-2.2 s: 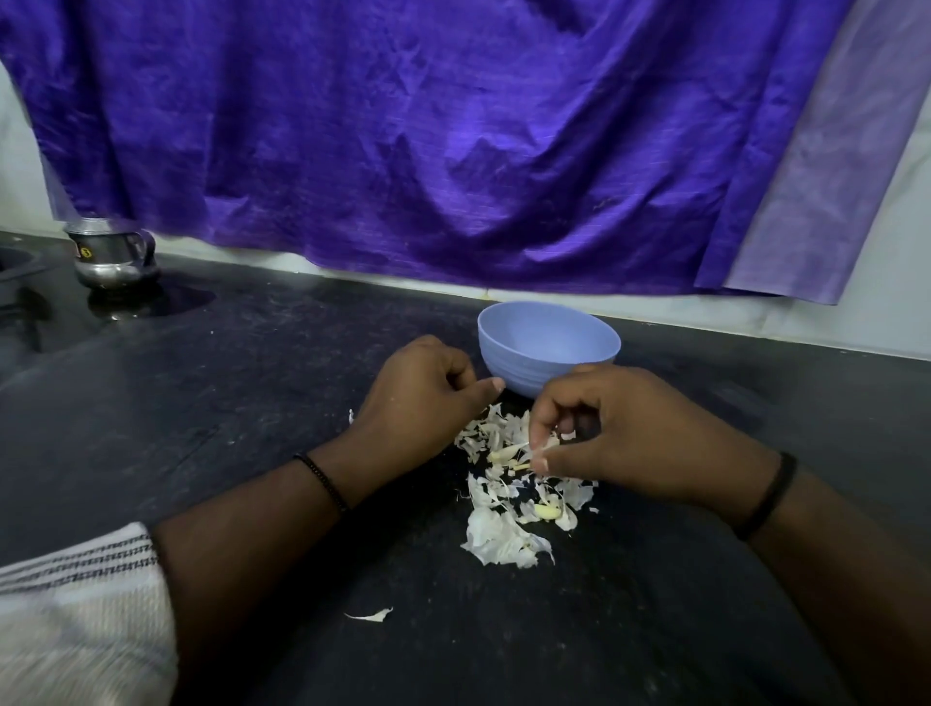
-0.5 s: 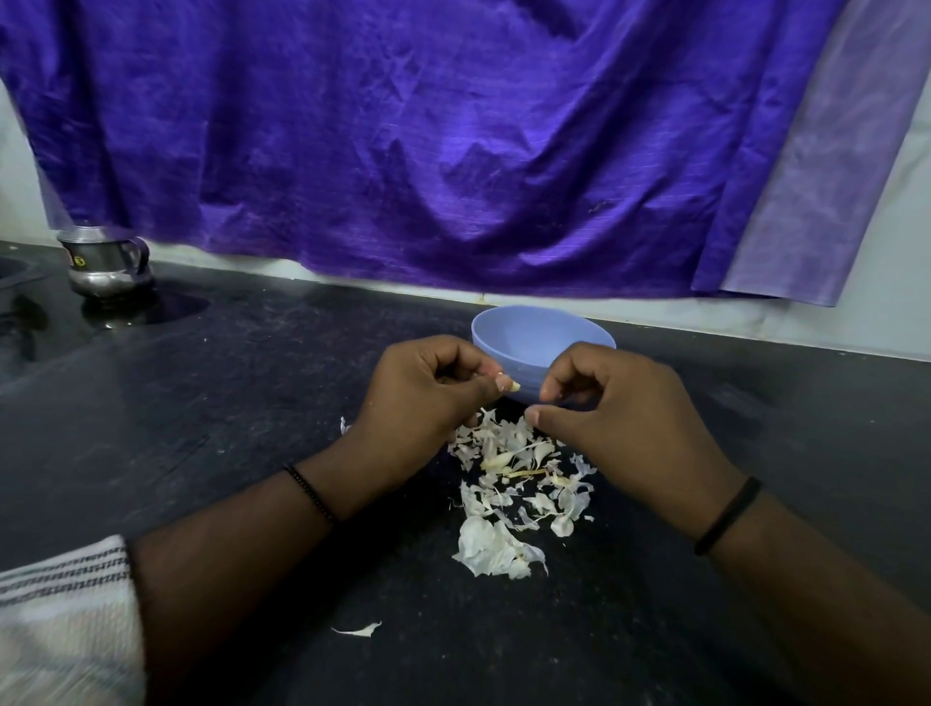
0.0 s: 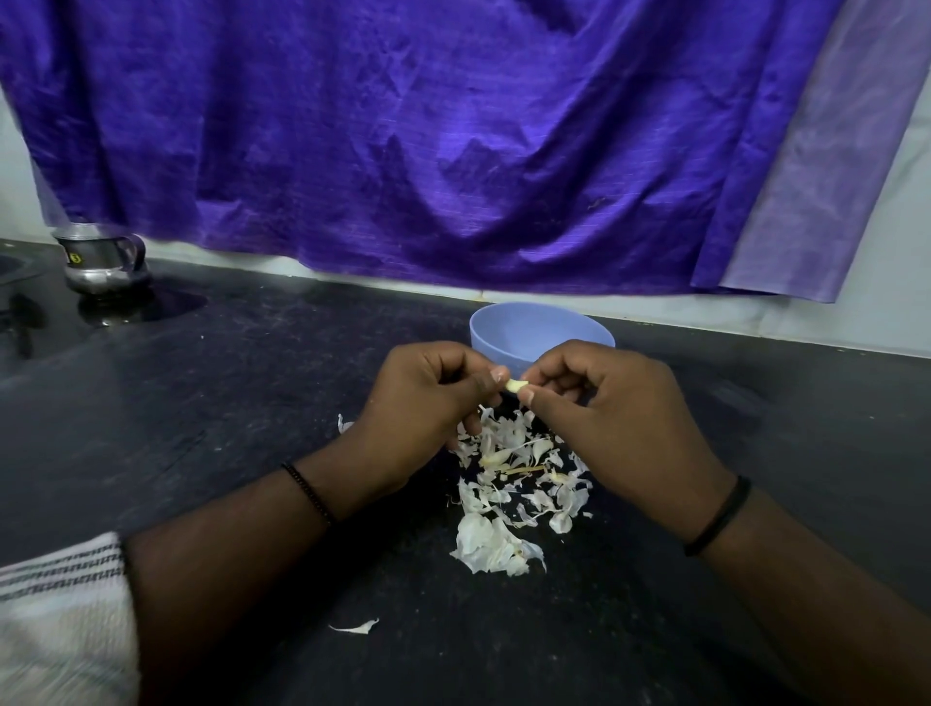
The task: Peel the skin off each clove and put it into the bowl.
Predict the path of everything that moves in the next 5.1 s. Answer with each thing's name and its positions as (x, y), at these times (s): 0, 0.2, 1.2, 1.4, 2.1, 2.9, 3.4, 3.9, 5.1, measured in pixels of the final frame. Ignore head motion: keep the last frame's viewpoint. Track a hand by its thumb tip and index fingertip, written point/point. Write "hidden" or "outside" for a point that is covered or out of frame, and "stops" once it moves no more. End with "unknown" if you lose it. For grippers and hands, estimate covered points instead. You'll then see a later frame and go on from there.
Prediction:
small garlic clove: (515, 386) (531, 369) hidden hidden hidden hidden hidden hidden hidden
garlic clove with a long papery tip: (496, 457) (496, 457) (496, 457) (496, 457) (499, 458) (514, 393) (509, 394) (510, 394) (508, 373)
left hand: (499, 371)/(501, 386) (483, 366)/(482, 387) (467, 362)/(472, 398) (487, 364)/(459, 400) (487, 372)/(480, 384) (510, 371)/(509, 421) (500, 363)/(499, 425) (503, 364)/(502, 431) (503, 377)/(515, 359)
right hand: (522, 392)/(525, 391) (538, 370)/(545, 380) (556, 360)/(552, 396) (506, 412)/(516, 414) (520, 439)/(517, 447) (526, 390)/(529, 392) (505, 398)/(518, 389) (509, 390)/(528, 399) (526, 375)/(538, 372)

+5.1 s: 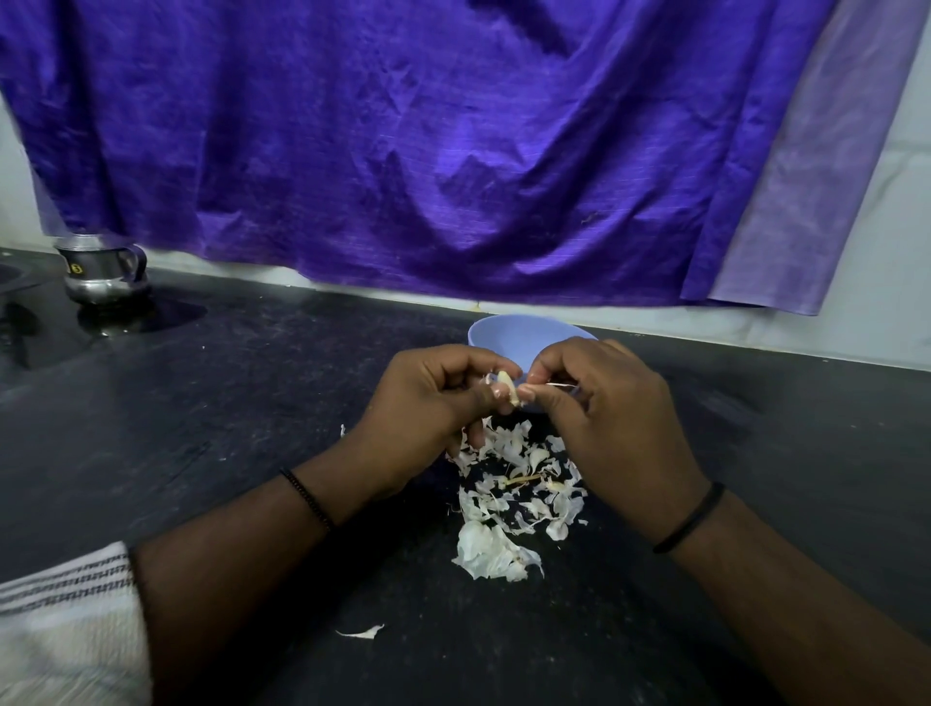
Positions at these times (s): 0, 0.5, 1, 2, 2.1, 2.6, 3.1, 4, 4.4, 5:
garlic clove with a long papery tip: (506, 386) (496, 366) (507, 378) (519, 386) (519, 387) (517, 389) (516, 391) (511, 393) (512, 399) (519, 411)
left hand: (502, 390)/(513, 372) (487, 370)/(493, 354) (499, 386)/(508, 362) (500, 393)/(509, 385) (500, 393)/(509, 385) (503, 394)/(511, 388) (498, 390)/(511, 392) (491, 378)/(494, 388) stops
right hand: (524, 387)/(535, 385) (515, 394)/(511, 400) (517, 387)/(514, 390) (532, 384)/(531, 376) (531, 386)/(530, 378) (531, 387)/(528, 380) (529, 389)/(525, 383) (525, 391)/(515, 388) (527, 391)/(513, 392) (526, 404)/(517, 378)

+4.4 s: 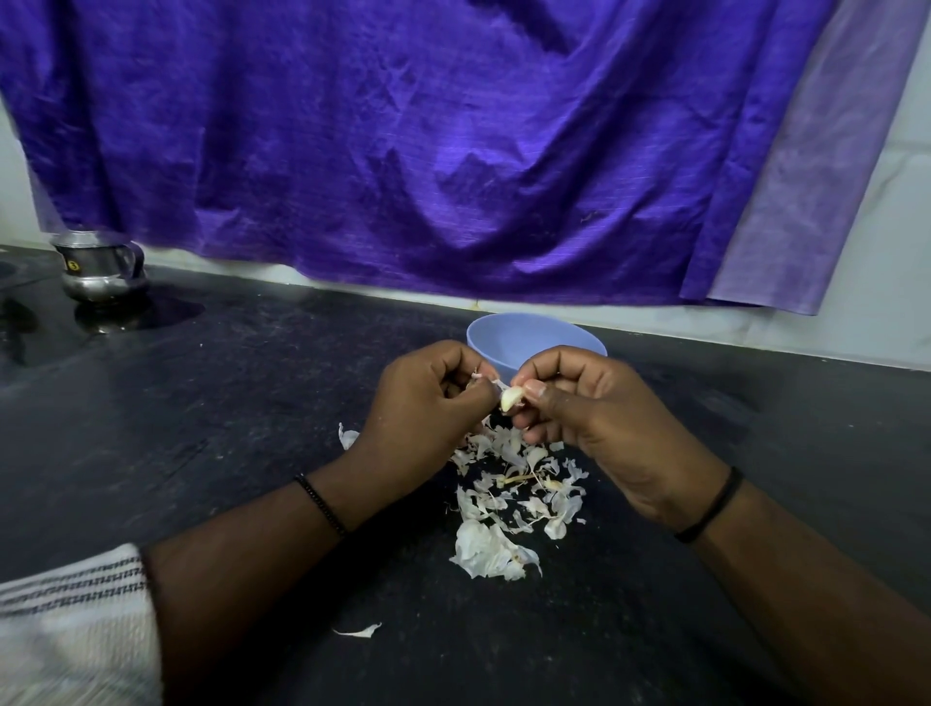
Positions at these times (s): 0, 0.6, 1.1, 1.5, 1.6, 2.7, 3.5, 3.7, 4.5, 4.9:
garlic clove with a long papery tip: (511, 397) (517, 409) (527, 424) (521, 396) (522, 395) (518, 395) (518, 404) (520, 406) (518, 406) (525, 411)
left hand: (487, 382)/(491, 385) (485, 381)/(491, 385) (472, 370)/(480, 375) (498, 400)/(491, 406) (494, 396)/(505, 378) (511, 397)/(511, 397) (509, 406)/(509, 409) stops
right hand: (526, 389)/(512, 391) (525, 402)/(516, 376) (523, 418)/(511, 390) (541, 395)/(524, 388) (539, 395)/(526, 381) (520, 400)/(525, 386) (520, 412)/(525, 397) (524, 414)/(524, 397) (518, 415)/(519, 395) (527, 420)/(520, 399)

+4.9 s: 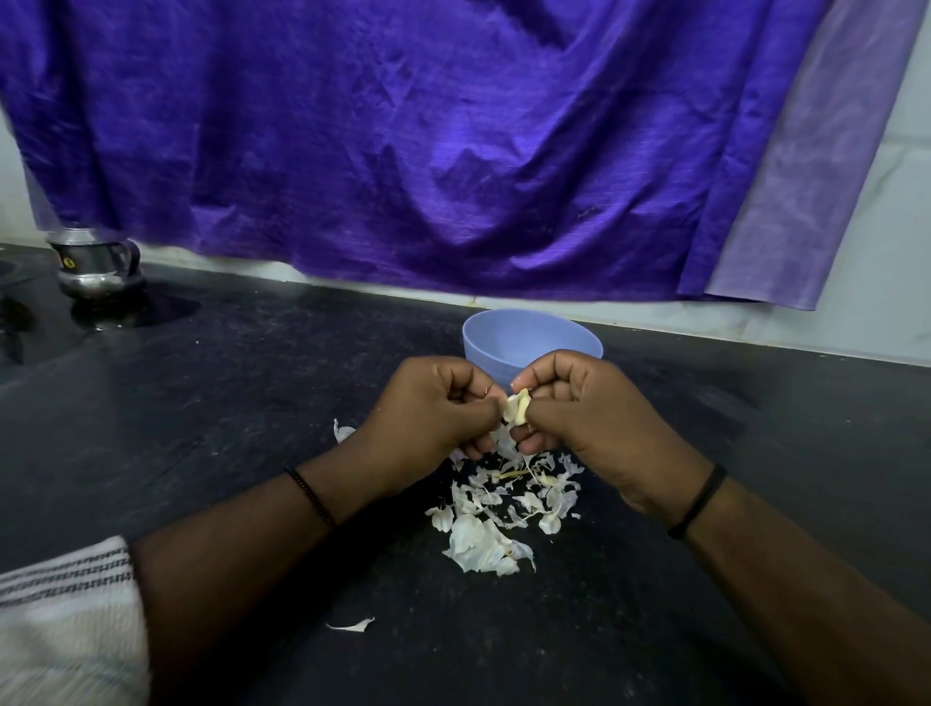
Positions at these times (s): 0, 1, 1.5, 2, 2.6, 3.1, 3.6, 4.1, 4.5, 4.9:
garlic clove with a long papery tip: (519, 406) (520, 388) (512, 390) (507, 387) (510, 382) (515, 380) (523, 377) (507, 385) (506, 381) (512, 375)
left hand: (498, 404)/(502, 409) (501, 387)/(503, 389) (506, 393)/(500, 413) (488, 384)/(479, 414) (497, 373)/(495, 402) (500, 370)/(495, 399) (504, 380)/(495, 405) (488, 382)/(484, 401) (476, 377)/(474, 399) (479, 367)/(462, 396)
right hand: (521, 415)/(515, 395) (516, 399)/(519, 377) (515, 396)/(512, 380) (506, 387)/(512, 395) (517, 368)/(517, 403) (519, 365)/(512, 391) (525, 361)/(531, 400) (517, 382)/(509, 371) (518, 384)/(507, 375) (521, 373)/(519, 374)

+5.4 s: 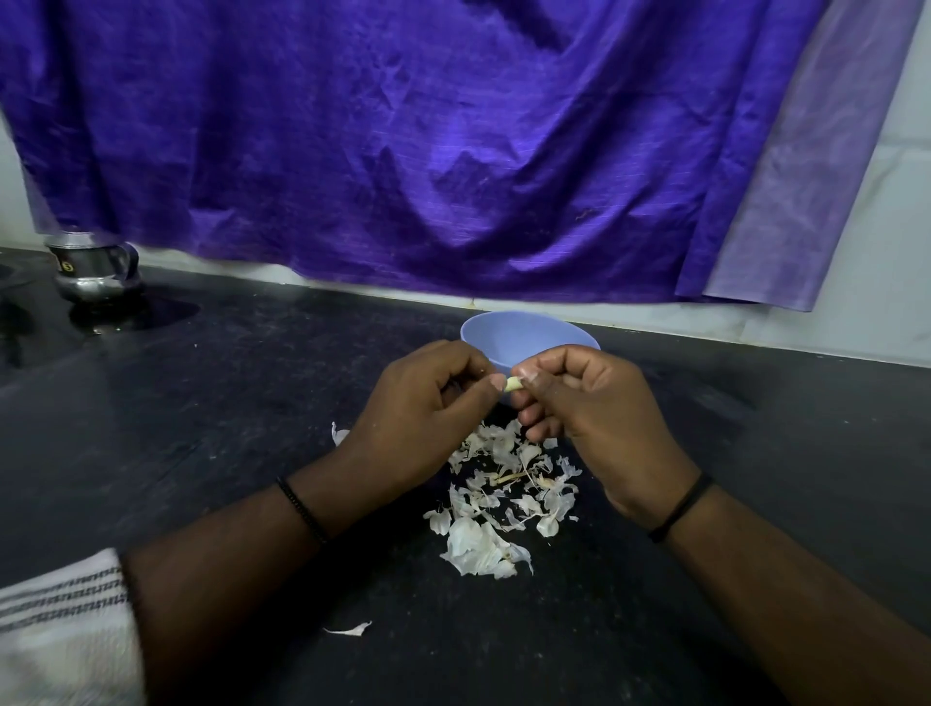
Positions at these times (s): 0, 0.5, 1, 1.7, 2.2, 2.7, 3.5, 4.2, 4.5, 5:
garlic clove with a long papery tip: (512, 383) (498, 382) (506, 387) (537, 359) (526, 337) hidden hidden hidden hidden hidden
pale garlic clove: hidden hidden hidden hidden hidden hidden (524, 458) (518, 424) (514, 414) (510, 419)
left hand: (498, 380)/(494, 389) (492, 380)/(488, 390) (491, 384)/(495, 401) (484, 376)/(473, 410) (497, 389)/(476, 416) (482, 400)/(483, 402) (490, 441)/(498, 436) (508, 429)/(506, 427) (508, 420)/(502, 427) (499, 418)/(494, 427)
right hand: (522, 374)/(515, 383) (539, 345)/(531, 422) (509, 402)/(507, 385) (541, 361)/(549, 362) (536, 317)/(538, 327) (528, 364)/(525, 369) (530, 452)/(528, 448) (516, 427)/(517, 423) (516, 409)/(511, 411) (502, 422)/(506, 424)

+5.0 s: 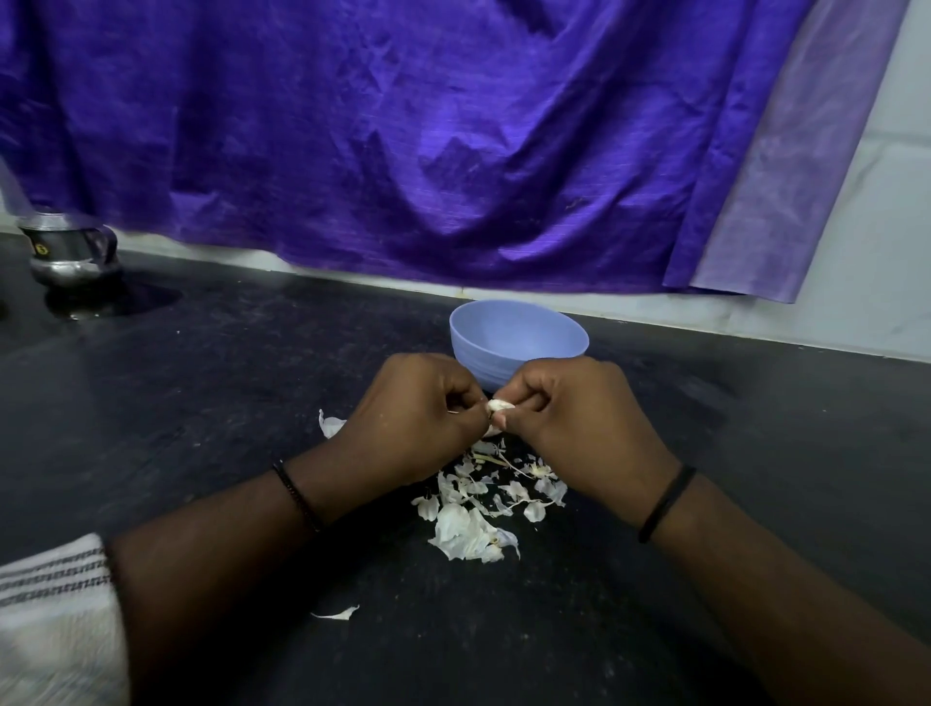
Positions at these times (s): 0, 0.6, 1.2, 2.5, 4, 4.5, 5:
pale garlic clove: (499, 406) (493, 387) (526, 341) (489, 371) (488, 380) (488, 370) (493, 372)
left hand: (487, 405)/(483, 415) (473, 383)/(481, 397) (484, 391)/(478, 406) (487, 375)/(494, 381) (477, 371)/(488, 379) (475, 369)/(490, 371) (485, 378)/(490, 376)
right hand: (490, 409)/(495, 412) (489, 391)/(486, 381) (526, 347)/(508, 336) (501, 380)/(499, 377) (502, 382)/(497, 391) (499, 380)/(492, 392) (502, 384)/(506, 391)

